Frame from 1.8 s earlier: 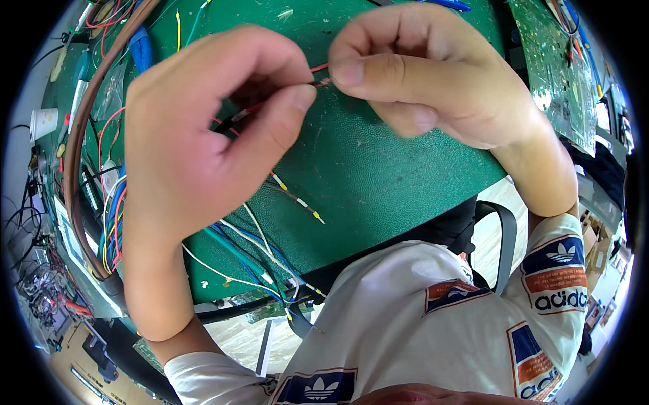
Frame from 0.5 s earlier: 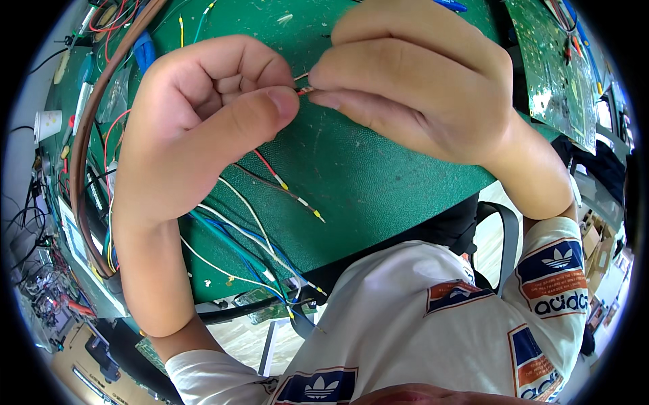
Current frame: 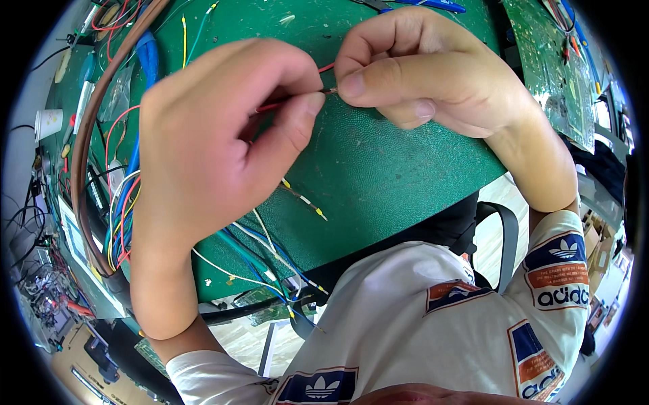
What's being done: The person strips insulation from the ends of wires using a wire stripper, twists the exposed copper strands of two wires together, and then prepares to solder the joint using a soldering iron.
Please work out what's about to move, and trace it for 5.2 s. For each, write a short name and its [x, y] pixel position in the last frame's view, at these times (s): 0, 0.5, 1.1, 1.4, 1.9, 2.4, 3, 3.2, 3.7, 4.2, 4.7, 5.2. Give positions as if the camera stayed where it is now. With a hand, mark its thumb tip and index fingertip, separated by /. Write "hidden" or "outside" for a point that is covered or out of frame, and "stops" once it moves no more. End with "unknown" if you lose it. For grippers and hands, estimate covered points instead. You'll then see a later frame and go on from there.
short red wire with blue terminal: [328, 67] [328, 67] [328, 67] [328, 67] [328, 67] [328, 67] [328, 67] [328, 67] [328, 67] [328, 67] [330, 45] [365, 40]
black harness cable with stripped red lead: [268, 107] [314, 83] [313, 79] [312, 80] [238, 108] [311, 79] [311, 73] [312, 71] [308, 73] [287, 43] [280, 47] [291, 53]
left hand: [300, 87]/[297, 70] [300, 85]/[290, 98] [298, 87]/[293, 82] [296, 83]/[288, 87] [294, 81]/[286, 75] [292, 79]/[285, 85] [306, 82]/[299, 70] [305, 83]/[298, 71] [304, 81]/[295, 67] [264, 46]/[262, 48] [267, 52]/[268, 55] [280, 64]/[283, 52]
right hand: [342, 97]/[336, 90] [342, 56]/[344, 41] [344, 75]/[334, 56] [350, 72]/[346, 56] [327, 77]/[319, 71] [346, 51]/[338, 45] [334, 83]/[330, 74] [331, 88]/[327, 79] [330, 87]/[324, 79] [340, 69]/[331, 40] [347, 51]/[343, 40] [348, 57]/[343, 39]

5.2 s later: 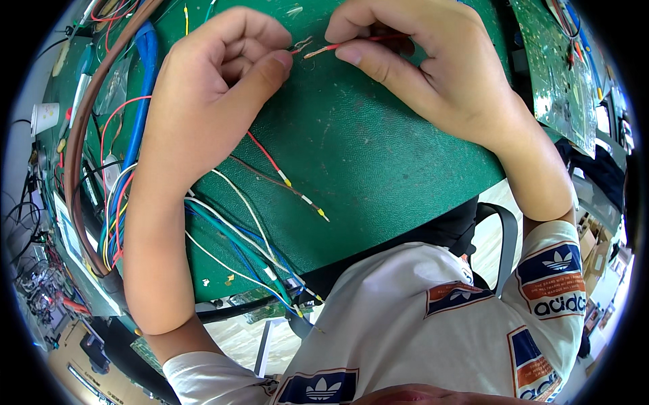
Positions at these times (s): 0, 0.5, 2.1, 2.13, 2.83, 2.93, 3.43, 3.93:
short red wire with blue terminal: [377, 38] [361, 49] [330, 50] [331, 50] [326, 56] [328, 57] [355, 53] hidden
black harness cable with stripped red lead: [294, 50] [251, 72] [294, 58] [294, 58] [246, 82] [248, 82] [245, 82] [258, 77]
left hand: [282, 60]/[286, 47] [289, 67]/[287, 61] [278, 63]/[301, 48] [277, 63]/[300, 47] [297, 70]/[308, 56] [301, 73]/[306, 60] [298, 68]/[299, 68] [310, 64]/[310, 65]
right hand: [355, 55]/[351, 36] [346, 58]/[346, 42] [357, 54]/[354, 43] [358, 55]/[354, 43] [357, 61]/[352, 50] [357, 64]/[353, 51] [349, 68]/[340, 44] [360, 68]/[353, 57]

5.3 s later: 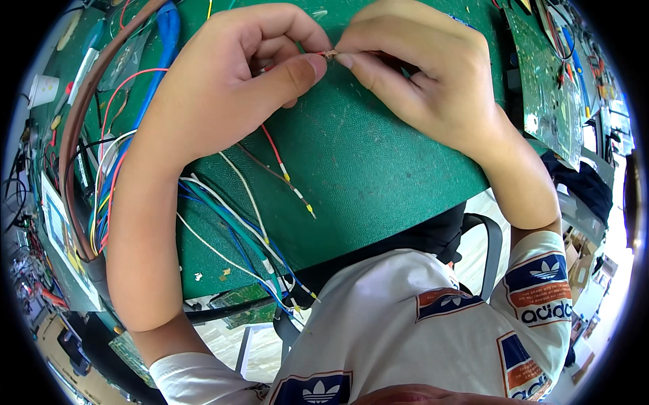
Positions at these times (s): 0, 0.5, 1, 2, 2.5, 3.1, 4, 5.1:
short red wire with blue terminal: [337, 52] [332, 61] [332, 61] [337, 63] [336, 63] [374, 69] [413, 79] [414, 88]
black harness cable with stripped red lead: [264, 70] [321, 61] [322, 61] [315, 63] [332, 62] [283, 64] [292, 62] [294, 64]
left hand: [309, 67]/[313, 56] [301, 60]/[306, 68] [300, 65]/[304, 72] [315, 74]/[312, 70] [319, 63]/[311, 64] [323, 69]/[318, 67] [331, 67]/[327, 57] [331, 81]/[327, 71]
right hand: [355, 55]/[357, 43] [356, 62]/[354, 44] [354, 63]/[353, 45] [348, 61]/[352, 47] [368, 67]/[358, 49] [368, 77]/[367, 66] [357, 62]/[352, 67] [357, 74]/[352, 80]

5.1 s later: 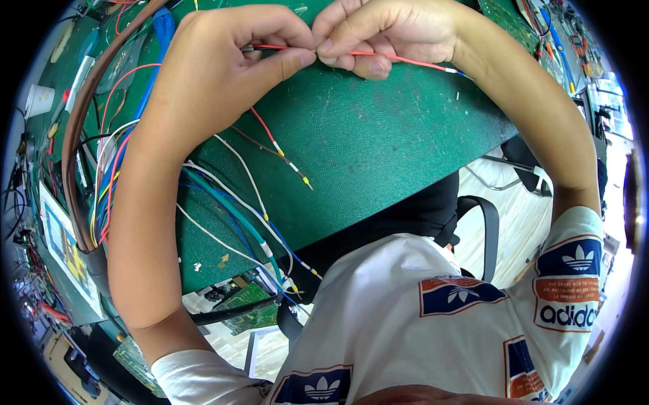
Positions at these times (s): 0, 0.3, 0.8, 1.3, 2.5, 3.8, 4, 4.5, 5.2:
short red wire with blue terminal: [396, 58] [383, 35] outside outside [363, 29] [385, 21] [395, 32] outside hidden
black harness cable with stripped red lead: [258, 47] [242, 37] [229, 17] [227, 20] [233, 25] [230, 19] [229, 24] outside [235, 13]
left hand: [299, 60]/[294, 49] [288, 43]/[285, 37] [278, 8]/[276, 4] [276, 9]/[276, 8] [283, 30]/[282, 17] [279, 18]/[274, 13] [277, 21]/[275, 18] [267, 0]/[266, 13] [277, 13]/[269, 9]
right hand: [328, 48]/[324, 56] [321, 31]/[320, 30] [322, 4]/outside outside [307, 15]/[332, 28] [304, 13]/[305, 27] [304, 20]/[314, 35] [320, 6]/outside [301, 13]/[309, 20]

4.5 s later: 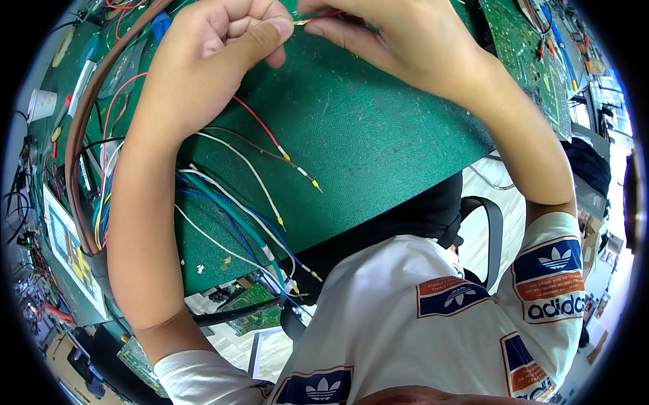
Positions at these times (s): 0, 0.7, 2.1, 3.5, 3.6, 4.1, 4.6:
short red wire with blue terminal: [330, 15] hidden hidden [312, 50] [311, 52] [308, 59] [306, 54]
black harness cable with stripped red lead: [294, 23] [252, 34] [234, 46] [206, 71] [203, 73] [203, 77] [213, 83]
left hand: [281, 25]/[279, 35] [289, 36]/[281, 31] [279, 40]/[273, 44] [243, 73]/[251, 40] [241, 71]/[252, 42] [248, 70]/[247, 65] [250, 81]/[251, 73]
right hand: [328, 33]/[324, 14] [311, 37]/[317, 43] [315, 47]/[319, 37] [297, 72]/[292, 44] [294, 69]/[294, 49] [290, 68]/[289, 52] [300, 79]/[291, 66]

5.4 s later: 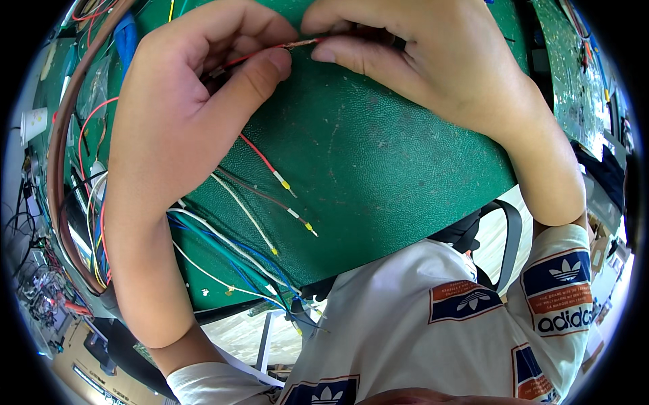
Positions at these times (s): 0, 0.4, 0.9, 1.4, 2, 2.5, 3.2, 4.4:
short red wire with blue terminal: [350, 33] [360, 33] [318, 46] [366, 31] [352, 39] [358, 38] [368, 45] [372, 50]
black harness cable with stripped red lead: [233, 62] [233, 63] [239, 65] [277, 50] [259, 59] [258, 59] [282, 64] [273, 77]
left hand: [273, 64]/[279, 40] [274, 59]/[283, 38] [253, 69]/[258, 56] [274, 55]/[261, 58] [249, 68]/[243, 69] [245, 71]/[243, 69] [264, 68]/[257, 72] [213, 32]/[194, 26]
right hand: [341, 51]/[333, 27] [343, 57]/[333, 29] [332, 57]/[330, 37] outside unknown

